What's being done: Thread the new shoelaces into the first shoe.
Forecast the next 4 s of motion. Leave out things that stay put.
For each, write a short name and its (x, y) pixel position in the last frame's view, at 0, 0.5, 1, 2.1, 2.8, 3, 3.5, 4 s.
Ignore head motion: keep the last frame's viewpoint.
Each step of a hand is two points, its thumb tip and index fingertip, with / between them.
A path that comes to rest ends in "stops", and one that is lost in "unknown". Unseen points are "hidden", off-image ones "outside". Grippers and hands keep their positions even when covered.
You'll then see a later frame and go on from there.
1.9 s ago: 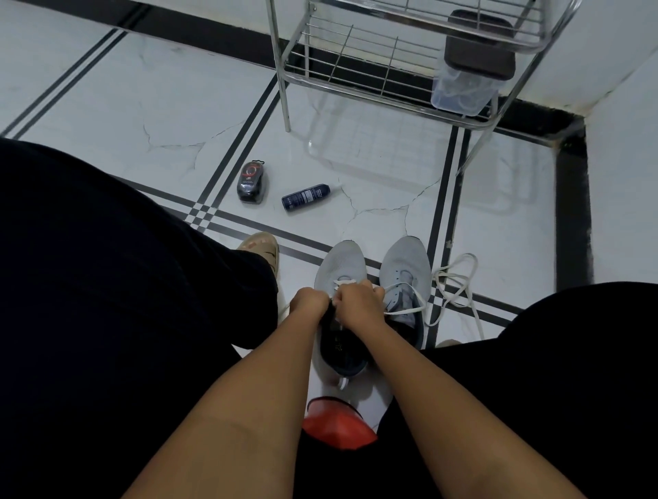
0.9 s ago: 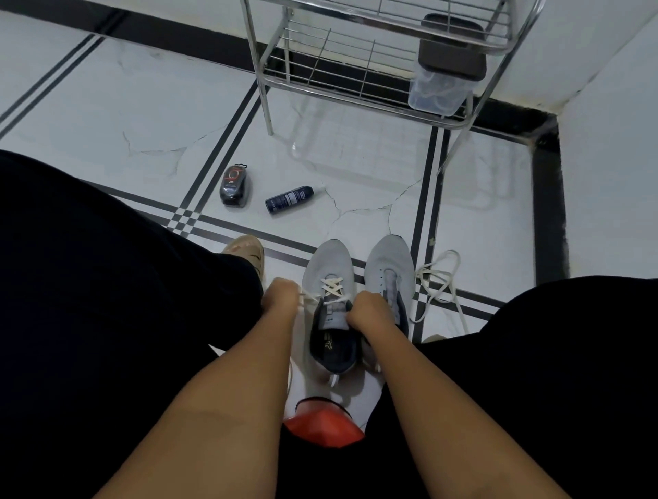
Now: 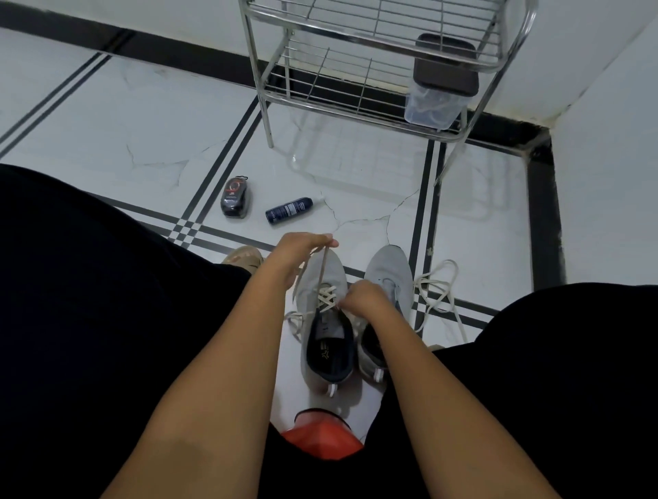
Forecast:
left hand: (333, 237)/(337, 245) (332, 232)/(334, 230) (294, 271)/(274, 273) (324, 308)/(322, 314) (329, 310)/(326, 312) (328, 311)/(325, 315) stops
right hand: (340, 300)/(348, 302) (331, 251)/(328, 258) (366, 271)/(358, 272) (354, 320)/(348, 323) (354, 320)/(347, 323) (354, 320)/(347, 321) (351, 317)/(349, 311) (351, 316)/(347, 307)

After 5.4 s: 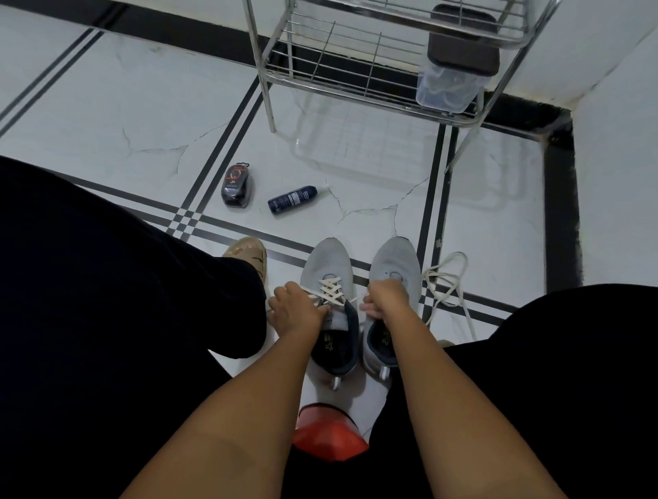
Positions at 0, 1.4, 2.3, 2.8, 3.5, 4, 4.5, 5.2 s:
left hand: (328, 305)/(293, 290) (316, 290)/(301, 292) (317, 308)/(315, 312) (312, 306)/(312, 309) (321, 298)/(311, 306) (293, 301)/(286, 291) (331, 261)/(326, 268) (346, 224)/(342, 233)
right hand: (370, 292)/(366, 293) (372, 267)/(371, 275) (335, 306)/(332, 307) (357, 336)/(372, 322) (356, 312)/(362, 312) (359, 315)/(361, 316) (352, 314)/(364, 312) (352, 239)/(352, 237)

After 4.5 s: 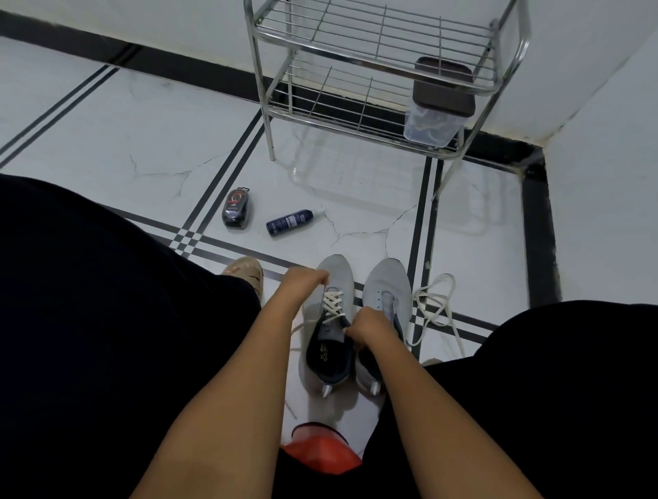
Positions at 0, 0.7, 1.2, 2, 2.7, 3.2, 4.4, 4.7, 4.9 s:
left hand: (326, 279)/(322, 285) (341, 243)/(337, 252) (299, 271)/(293, 279) (339, 267)/(346, 273) (333, 316)/(332, 323) (338, 321)/(335, 327) (312, 329)/(290, 315) (309, 324)/(299, 311) (307, 313)/(312, 310)
right hand: (346, 331)/(357, 329) (346, 258)/(346, 255) (370, 277)/(363, 273) (348, 271)/(353, 278) (355, 332)/(352, 333) (353, 331)/(347, 331) (395, 299)/(392, 304) (446, 263)/(441, 263) (357, 311)/(358, 321)

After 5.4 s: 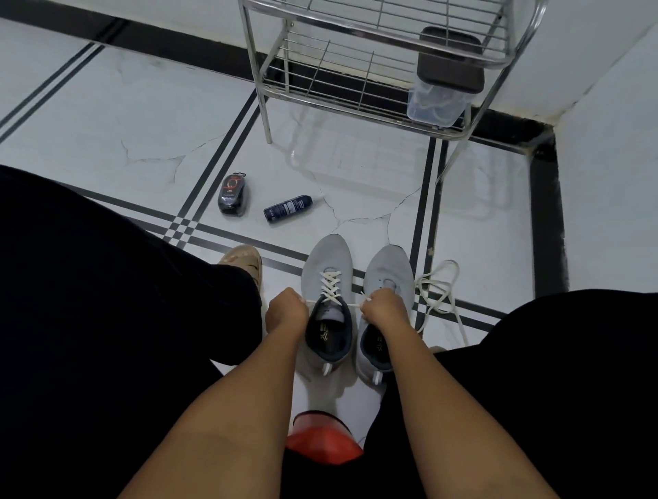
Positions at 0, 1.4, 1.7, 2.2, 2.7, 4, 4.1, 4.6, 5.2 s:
left hand: (296, 300)/(296, 302) (354, 194)/(350, 193) (360, 198)/(353, 198) (317, 313)/(311, 303) (317, 308)/(310, 307) (357, 203)/(358, 195) (356, 202)/(357, 195) (357, 199)/(356, 193) (365, 205)/(363, 202)
right hand: (367, 312)/(370, 312) (369, 193)/(369, 191) (378, 187)/(377, 187) (359, 300)/(358, 309) (354, 303)/(358, 308) (373, 184)/(370, 183) (372, 185)/(370, 184) (365, 187)/(367, 185) (369, 180)/(365, 177)

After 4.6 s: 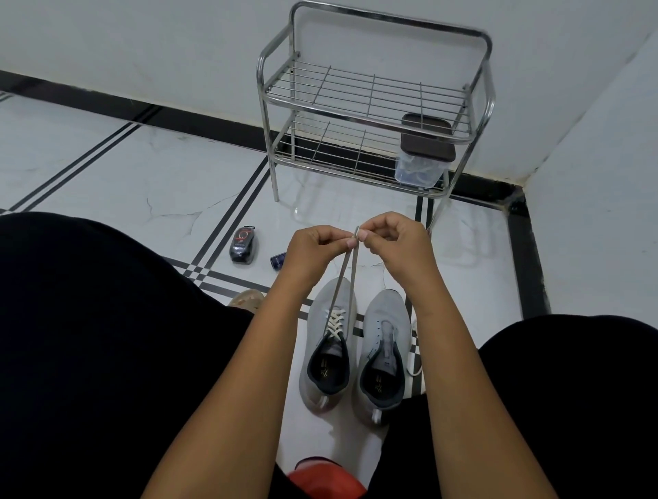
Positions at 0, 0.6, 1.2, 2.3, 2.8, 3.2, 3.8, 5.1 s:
left hand: (353, 243)/(352, 239) (361, 248)/(359, 245) (360, 247)/(360, 247) (294, 242)/(318, 260) (328, 270)/(345, 285) unknown
right hand: (360, 233)/(361, 231) (363, 227)/(359, 225) (360, 232)/(359, 234) (352, 265)/(343, 272) (343, 286)/(340, 294) unknown

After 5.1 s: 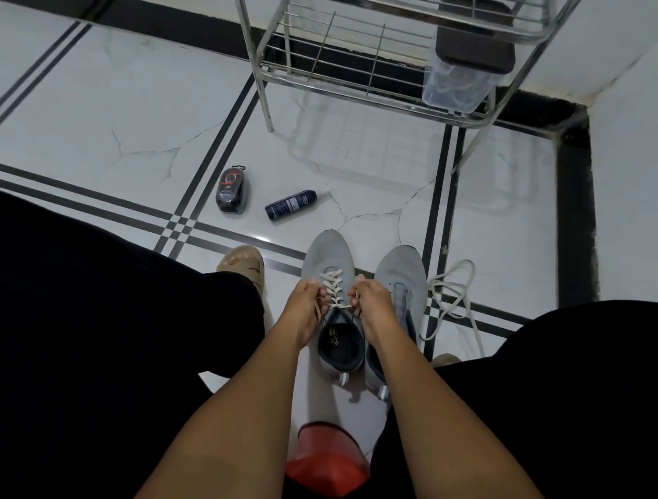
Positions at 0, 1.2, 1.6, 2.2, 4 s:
white shoelace: (334, 291) (338, 279) (338, 278) (334, 284) (331, 292)
left hand: (316, 285)/(322, 285) (335, 281)/(339, 279) (342, 280)/(344, 285) (334, 292)/(340, 289) (311, 287)/(311, 275)
right hand: (358, 282)/(351, 288) (346, 287)/(349, 279) (345, 280)/(341, 278) (338, 287)/(335, 289) (355, 311)/(356, 311)

